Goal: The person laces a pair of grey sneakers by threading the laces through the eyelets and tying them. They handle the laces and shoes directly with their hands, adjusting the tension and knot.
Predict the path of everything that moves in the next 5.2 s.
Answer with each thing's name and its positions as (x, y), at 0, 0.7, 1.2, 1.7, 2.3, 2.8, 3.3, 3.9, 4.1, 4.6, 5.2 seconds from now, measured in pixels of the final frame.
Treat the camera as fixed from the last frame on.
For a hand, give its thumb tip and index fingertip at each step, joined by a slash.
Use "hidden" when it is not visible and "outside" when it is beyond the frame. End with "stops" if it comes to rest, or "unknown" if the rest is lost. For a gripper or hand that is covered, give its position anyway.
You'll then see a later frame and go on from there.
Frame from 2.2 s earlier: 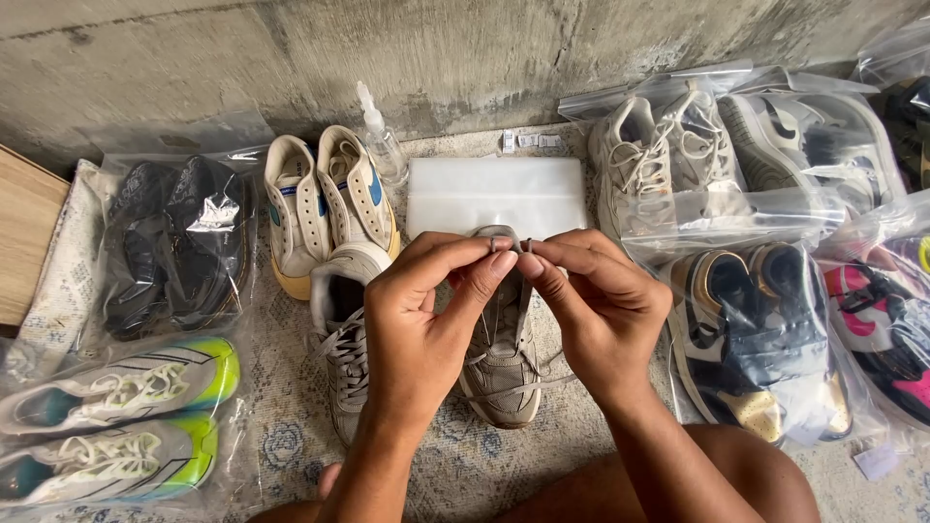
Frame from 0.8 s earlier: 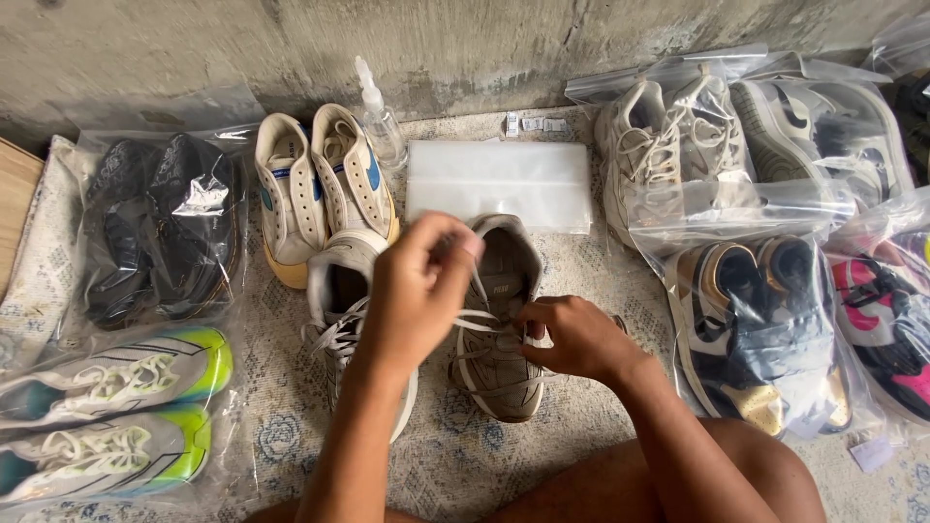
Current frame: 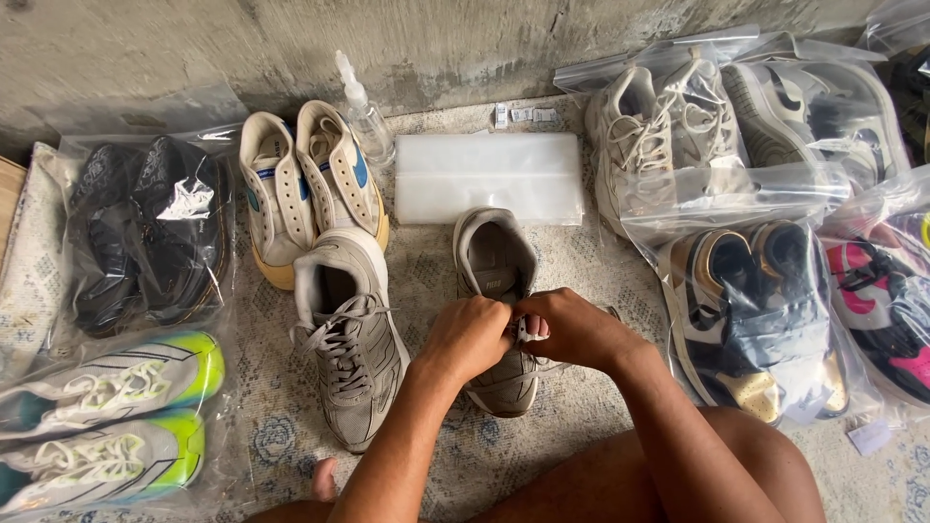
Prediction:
grey shoelace: (517, 331) (490, 284) (489, 283) (518, 274) (528, 281) (527, 283) (497, 287) (509, 290) (499, 313) (500, 337) (488, 336)
left hand: (500, 331)/(490, 342) (480, 246)/(519, 216) (496, 238)/(517, 209) (531, 276)/(531, 212) (527, 265)/(530, 237) (531, 269)/(526, 241) (494, 252)/(497, 234) (500, 284)/(505, 287) (469, 250)/(466, 226) (448, 272)/(436, 249) (470, 348)/(461, 347)
right hand: (529, 348)/(524, 330) (492, 310)/(497, 229) (492, 296)/(483, 263) (534, 275)/(528, 262) (534, 271)/(533, 260) (528, 273)/(528, 254) (489, 303)/(484, 295) (507, 235)/(509, 255) (533, 209)/(522, 223) (531, 242)/(533, 220) (508, 340)/(526, 341)

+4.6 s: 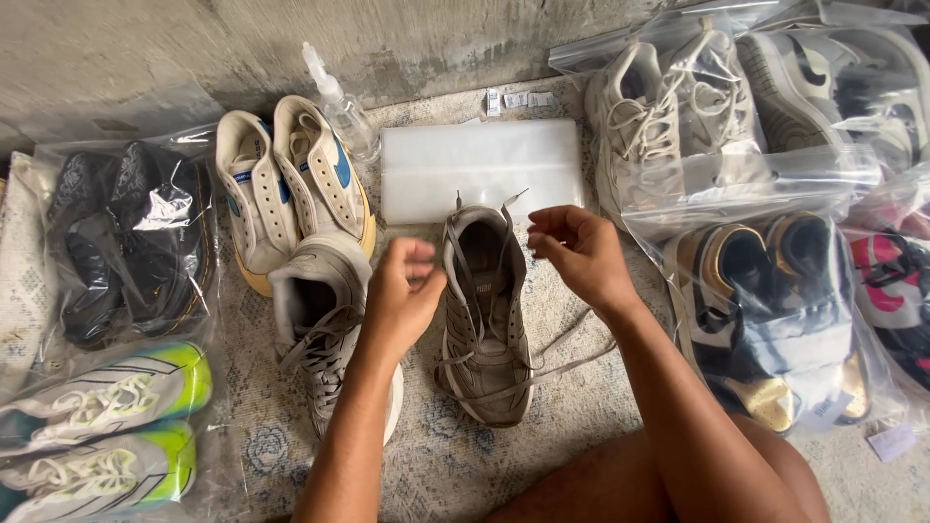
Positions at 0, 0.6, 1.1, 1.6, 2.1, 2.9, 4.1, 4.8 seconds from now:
grey shoelace: (497, 341) (486, 339) (485, 330) (482, 336) (496, 334) (503, 334) (496, 344) (501, 362)
left hand: (441, 274)/(429, 249) (469, 347)/(460, 345) (464, 347)/(463, 346) (444, 336)/(439, 319) (484, 333)/(491, 318) (502, 338)/(497, 334) (472, 346)/(478, 318) (482, 396)/(480, 368)
right hand: (530, 241)/(533, 216) (507, 341)/(527, 340) (518, 329)/(522, 325) (523, 336)/(519, 308) (512, 348)/(510, 343) (519, 347)/(528, 350) (509, 357)/(520, 334) (531, 387)/(528, 384)

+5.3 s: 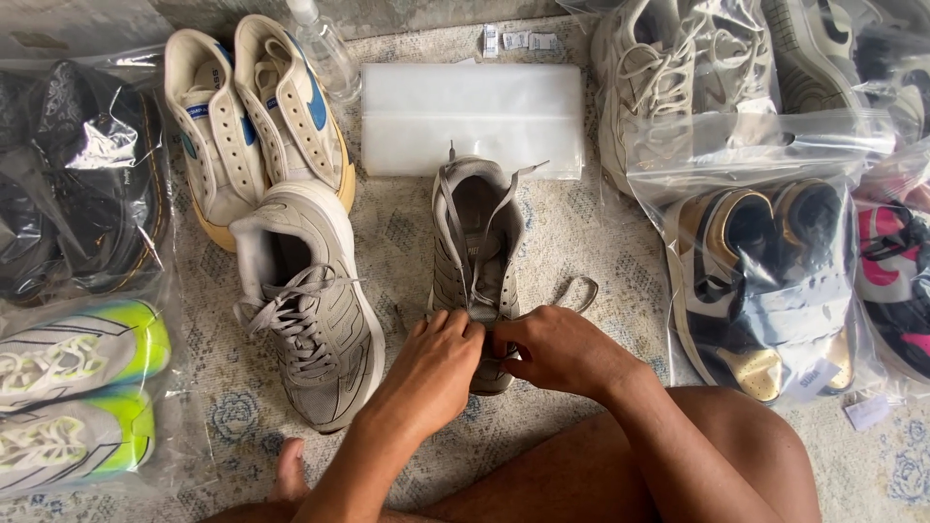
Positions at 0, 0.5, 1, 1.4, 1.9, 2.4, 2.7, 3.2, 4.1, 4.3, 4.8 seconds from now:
grey shoelace: (490, 328) (490, 359) (456, 342) (461, 339) (462, 323) (447, 375) (485, 341) (507, 355) (485, 371) (490, 369) (513, 348)
left hand: (448, 365)/(467, 344) (441, 365)/(440, 370) (180, 370)/(198, 372) (232, 375)/(236, 385) (256, 345)/(252, 365) (114, 365)/(179, 403) (373, 319)/(377, 324) (529, 397)/(520, 359) (431, 415)/(413, 420) (437, 447)/(415, 450) (483, 326)/(497, 294)
right hand: (517, 364)/(507, 359) (543, 389)/(548, 373) (658, 356)/(647, 352) (647, 326)/(637, 330) (640, 302)/(637, 310) (617, 382)/(612, 382) (599, 402)/(597, 403) (546, 378)/(543, 375) (543, 363)/(532, 357) (528, 343)/(521, 333) (529, 338)/(511, 331)

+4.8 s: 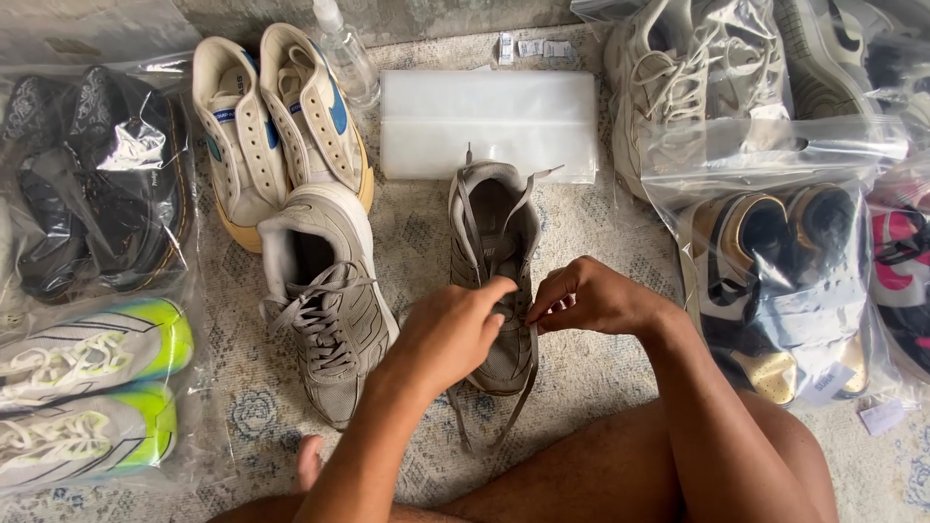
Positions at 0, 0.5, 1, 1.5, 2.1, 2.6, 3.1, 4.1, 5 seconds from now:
grey shoelace: (523, 341) (523, 330) (518, 331) (520, 331) (522, 348) (523, 346) (526, 333) (523, 325) (519, 321)
left hand: (495, 318)/(508, 289) (502, 315)/(499, 311) (493, 308)/(488, 310) (501, 312)/(493, 315) (495, 307)/(492, 309) (491, 312)/(486, 321) (506, 303)/(502, 310) (499, 313)/(513, 286) (501, 316)/(509, 301)
right hand: (539, 332)/(522, 325) (534, 333)/(519, 324) (525, 331)/(513, 322) (524, 327)/(510, 318) (546, 351)/(526, 344) (551, 354)/(532, 347) (549, 383)/(537, 377) (553, 370)/(544, 371) (546, 352)/(540, 349)

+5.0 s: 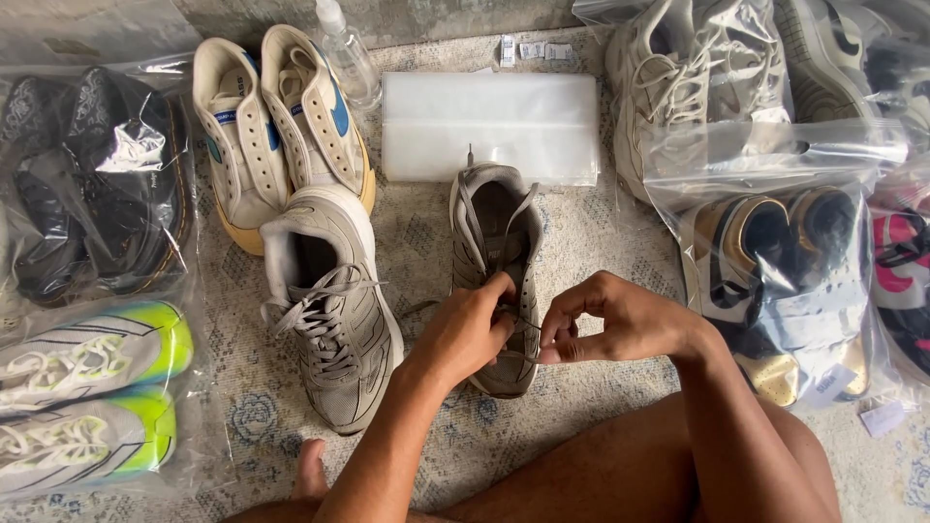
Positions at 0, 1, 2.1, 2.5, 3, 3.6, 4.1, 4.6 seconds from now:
grey shoelace: (520, 325) (517, 314) (518, 311) (519, 318) (517, 325) (515, 325) (498, 338) (488, 343)
left hand: (502, 320)/(509, 304) (520, 318)/(512, 304) (510, 308)/(509, 302) (513, 316)/(511, 311) (515, 312)/(506, 310) (503, 307)/(504, 300) (455, 349)/(452, 367) (433, 364)/(414, 388)
right hand: (548, 358)/(542, 354) (526, 321)/(539, 324) (530, 321)/(537, 334) (538, 326)/(538, 330) (542, 322)/(540, 314) (537, 314)/(529, 308) (536, 330)/(519, 329) (534, 349)/(517, 333)

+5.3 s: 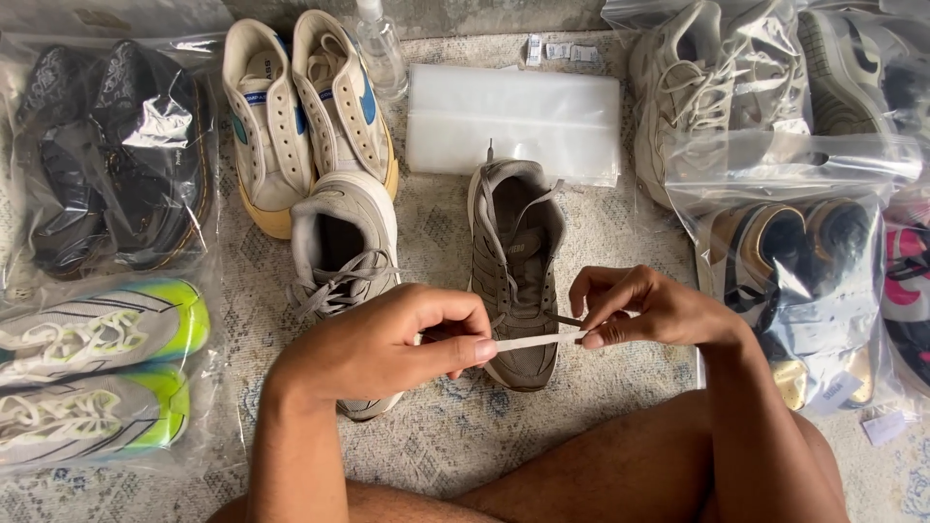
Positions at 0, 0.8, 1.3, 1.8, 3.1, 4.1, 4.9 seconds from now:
grey shoelace: (529, 338) (546, 344) (551, 330) (537, 341) (511, 311) (508, 316) (505, 308)
left hand: (489, 351)/(467, 375) (534, 354)/(518, 370) (514, 354)/(501, 368) (514, 364)/(506, 362) (495, 325)/(501, 320) (484, 316)/(491, 314) (467, 308)/(461, 314)
right hand: (591, 344)/(580, 345) (565, 350)/(555, 352) (589, 328)/(576, 290) (569, 359)/(565, 354) (526, 340)/(516, 316) (531, 331)/(541, 339) (527, 326)/(539, 334)

